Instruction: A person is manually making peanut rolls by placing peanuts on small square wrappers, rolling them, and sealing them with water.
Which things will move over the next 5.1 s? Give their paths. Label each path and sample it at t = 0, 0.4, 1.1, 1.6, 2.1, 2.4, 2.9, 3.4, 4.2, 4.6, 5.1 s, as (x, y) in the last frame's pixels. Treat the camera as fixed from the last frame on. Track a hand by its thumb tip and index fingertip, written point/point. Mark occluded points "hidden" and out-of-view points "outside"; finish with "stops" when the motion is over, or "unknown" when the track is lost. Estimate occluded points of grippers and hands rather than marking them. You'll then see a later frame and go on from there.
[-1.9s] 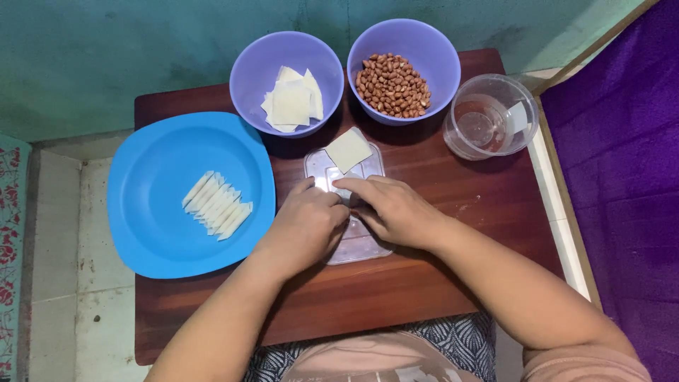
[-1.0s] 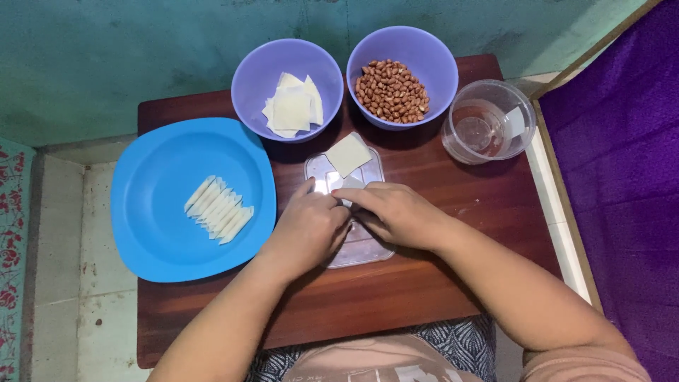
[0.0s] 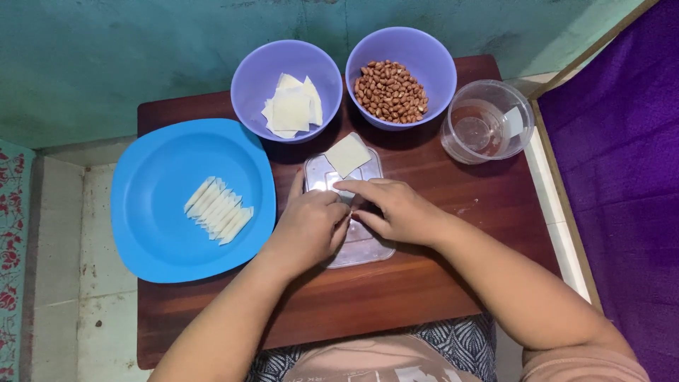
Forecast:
right hand: (361, 212)/(337, 182) (360, 210)/(337, 179) (364, 214)/(341, 193) (360, 209)/(339, 181) (359, 209)/(355, 201) (361, 213)/(359, 206) (360, 212)/(362, 212) (362, 212)/(364, 213) (372, 205)/(356, 201) (370, 207)/(357, 199) (362, 208)/(364, 208)

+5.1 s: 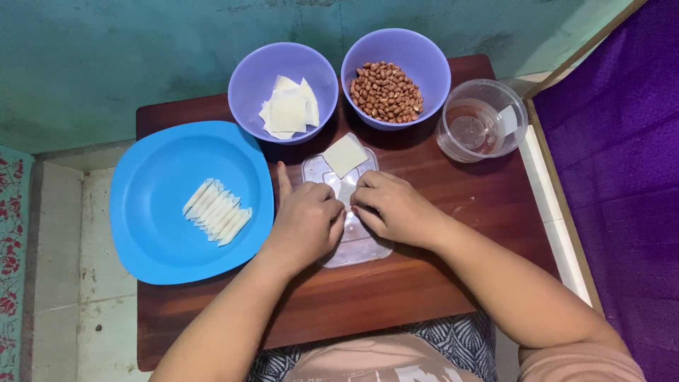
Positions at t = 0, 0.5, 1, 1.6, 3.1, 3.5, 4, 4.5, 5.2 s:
left hand: (342, 210)/(339, 211) (344, 211)/(343, 200) (347, 208)/(343, 202) (347, 209)/(344, 201) (344, 207)/(343, 198) (342, 212)/(340, 198) (327, 209)/(328, 205) (319, 206)/(316, 206) (345, 200)/(342, 197)
right hand: (359, 208)/(361, 209) (357, 206)/(361, 208) (357, 210)/(354, 202) (357, 210)/(361, 207) (355, 206)/(358, 203) (356, 203)/(358, 202) (354, 205)/(359, 202) (355, 204)/(360, 202) (356, 202)/(353, 197)

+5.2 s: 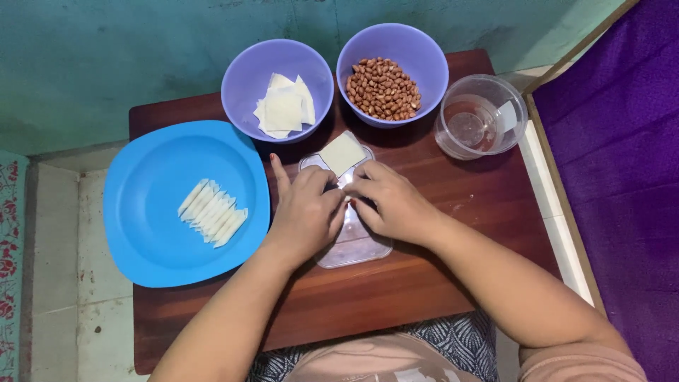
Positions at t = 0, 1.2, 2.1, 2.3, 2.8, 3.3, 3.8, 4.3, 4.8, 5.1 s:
peanut roll wrapper: (347, 197) (353, 216) (362, 195) (361, 195) (357, 198) (357, 196) (354, 196) (353, 198) (168, 177) (181, 184)
left hand: (344, 199)/(341, 196) (341, 221)/(339, 228) (347, 203)/(357, 192) (349, 203)/(356, 197) (345, 206)/(348, 201) (346, 204)/(346, 203) (347, 205)/(343, 185) (343, 206)/(352, 187) (163, 187)/(169, 174) (174, 195)/(179, 186)
right hand: (355, 201)/(352, 196) (351, 224)/(346, 209) (350, 211)/(351, 198) (352, 210)/(352, 196) (356, 206)/(351, 195) (356, 202)/(352, 199) (356, 201)/(350, 193) stops

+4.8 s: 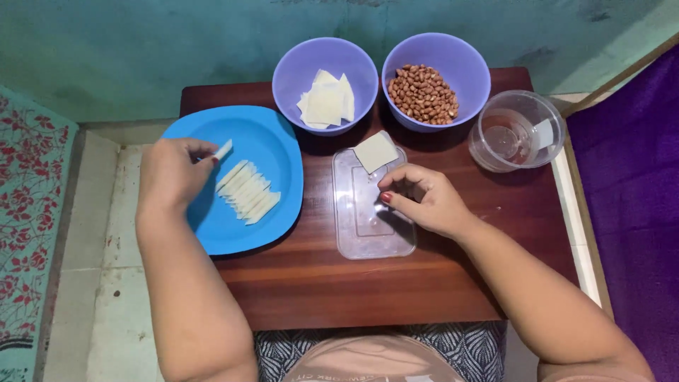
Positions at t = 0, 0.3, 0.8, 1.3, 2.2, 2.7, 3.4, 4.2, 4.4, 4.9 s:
peanut roll wrapper: (220, 153) (229, 161) (234, 169) (231, 174) stops
small stack of square wrappers: (375, 152) (375, 152) (375, 152) (375, 152) (389, 150) (392, 151) (392, 149) (403, 151) (405, 161) (384, 177)
left hand: (207, 164)/(214, 154) (215, 173)/(220, 166) (217, 172)/(224, 163) (216, 172)/(223, 162) (383, 164)/(382, 166) (388, 160)/(386, 165) (389, 162)/(388, 160) (400, 154)/(406, 147) (401, 163)/(407, 152) (377, 180)/(380, 169)
right hand: (386, 199)/(383, 186) (384, 200)/(382, 191) (382, 202)/(380, 197) (386, 193)/(384, 191) (412, 169)/(404, 159) (411, 167)/(405, 160) (412, 163)/(405, 156) (410, 161)/(404, 155) (407, 163)/(401, 161) (400, 169)/(393, 175)

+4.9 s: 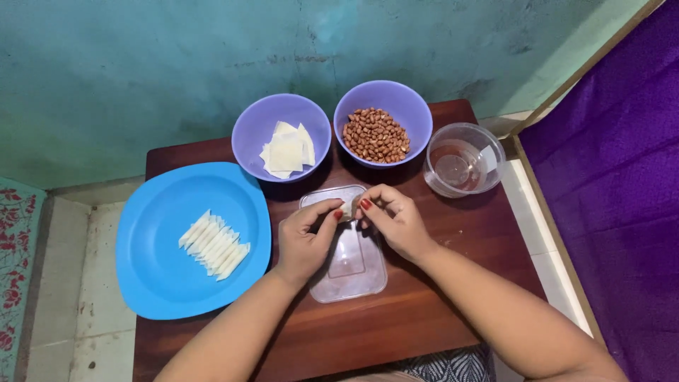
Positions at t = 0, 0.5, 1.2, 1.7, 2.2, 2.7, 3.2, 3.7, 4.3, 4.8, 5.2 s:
small stack of square wrappers: (349, 208) (347, 209) (349, 213) (351, 208) (351, 213) (341, 210) (351, 217) (354, 219) (356, 218) (353, 225) (353, 202)
thin single square wrapper: hidden hidden hidden hidden hidden hidden hidden hidden (330, 219) (328, 220) (323, 202)
left hand: (341, 213)/(343, 202) (353, 222)/(347, 203) (350, 219)/(344, 204) (351, 221)/(342, 203) (347, 221)/(334, 197) (337, 213)/(313, 189) (346, 219)/(335, 205) (347, 218)/(343, 215) (343, 216)/(338, 213) (344, 219)/(341, 214) (320, 202)/(316, 200)
right hand: (363, 200)/(358, 205) (355, 211)/(352, 209) (353, 217)/(356, 214) (356, 222)/(364, 219) (357, 216)/(367, 173) (340, 239)/(342, 204) (351, 213)/(346, 212) (352, 214)/(346, 214) (358, 209)/(353, 202) (359, 213)/(357, 207) (366, 200)/(366, 181)

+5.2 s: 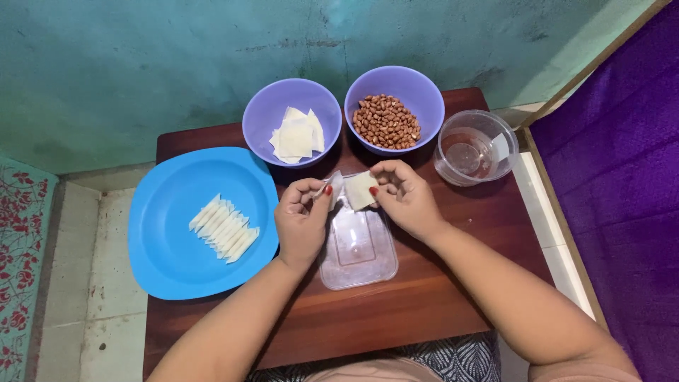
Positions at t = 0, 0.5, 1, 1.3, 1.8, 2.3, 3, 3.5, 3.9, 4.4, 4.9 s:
thin single square wrapper: (331, 189) (336, 191) (361, 219) (363, 224) (359, 214) (363, 206) (364, 213) (362, 203) (360, 208) (361, 205) (363, 212)
left hand: (328, 189)/(324, 188) (332, 190)/(332, 188) (358, 212)/(361, 212) (360, 221)/(362, 220) (351, 204)/(355, 203) (353, 205)/(353, 201) (354, 208)/(352, 201) (359, 215)/(347, 190) (355, 214)/(353, 193) (357, 209)/(358, 202) (352, 205)/(353, 199)
right hand: (374, 189)/(374, 169) (368, 189)/(361, 180) (356, 212)/(357, 195) (360, 206)/(358, 205) (367, 202)/(363, 167) (365, 193)/(359, 197) (364, 194)/(359, 197) (374, 201)/(368, 195) (368, 205)/(366, 195) (361, 206)/(361, 193) (364, 203)/(363, 179)

